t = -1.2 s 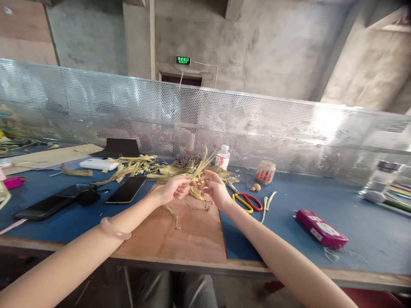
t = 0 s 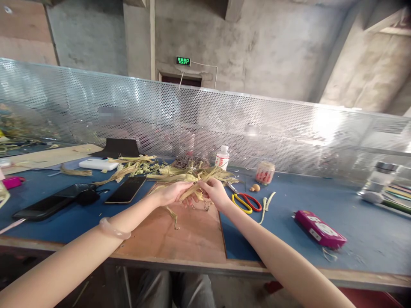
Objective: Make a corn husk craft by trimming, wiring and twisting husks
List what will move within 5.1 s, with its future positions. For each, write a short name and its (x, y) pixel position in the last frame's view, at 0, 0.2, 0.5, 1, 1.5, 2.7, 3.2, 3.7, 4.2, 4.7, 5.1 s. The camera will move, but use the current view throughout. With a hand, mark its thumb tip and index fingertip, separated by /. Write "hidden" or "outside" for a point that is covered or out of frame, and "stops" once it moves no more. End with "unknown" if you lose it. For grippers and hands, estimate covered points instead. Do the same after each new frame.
left hand: (195, 184)/(200, 194) (196, 189)/(202, 194) (196, 199)/(202, 199) (196, 200)/(200, 202) (198, 198)/(202, 201) (195, 201)/(196, 206) (198, 191)/(196, 198) (196, 190)/(193, 195) (197, 189)/(195, 194) (197, 189)/(194, 194) (197, 189)/(198, 196)
right hand: (198, 181)/(201, 187) (200, 180)/(203, 185) (199, 181)/(202, 186) (194, 188)/(198, 191) (194, 189)/(195, 191) (209, 176)/(211, 180) (200, 179)/(204, 186) (208, 173)/(204, 176) (208, 173)/(205, 175) (197, 183)/(193, 179) (203, 178)/(203, 180)

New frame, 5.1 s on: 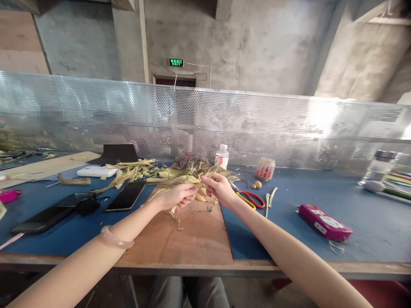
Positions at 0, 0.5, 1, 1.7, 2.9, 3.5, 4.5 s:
small bundle of corn husk strips: (199, 183) (199, 183) (198, 181) (199, 182) (195, 167) (199, 167) (232, 213)
scissors with red and yellow handles: (246, 198) (246, 198) (246, 198) (246, 198) (243, 197) (259, 190) (317, 269)
left hand: (199, 190)/(200, 197) (197, 186)/(198, 194) (196, 184)/(198, 191) (197, 184)/(197, 193) (194, 172)/(195, 180) (197, 175)/(202, 183) (213, 216)/(211, 228)
right hand: (204, 178)/(204, 181) (209, 174)/(210, 177) (216, 169)/(210, 170) (209, 173)/(210, 180) (239, 197)/(246, 199) (251, 189)/(256, 195) (308, 282)/(323, 289)

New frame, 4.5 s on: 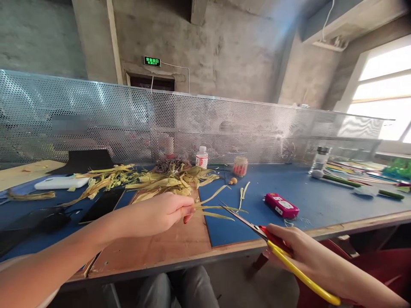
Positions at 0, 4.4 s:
small bundle of corn husk strips: (204, 208) (228, 251)
scissors with red and yellow handles: (270, 241) (285, 279)
left hand: (189, 212)/(187, 223) (213, 244)/(210, 262)
right hand: (262, 251)/(272, 255) (289, 291)/(300, 302)

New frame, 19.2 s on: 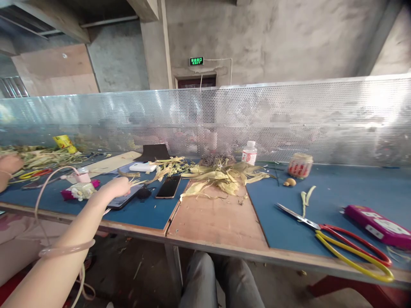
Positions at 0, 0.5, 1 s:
small bundle of corn husk strips: (134, 182) (171, 173) (222, 160)

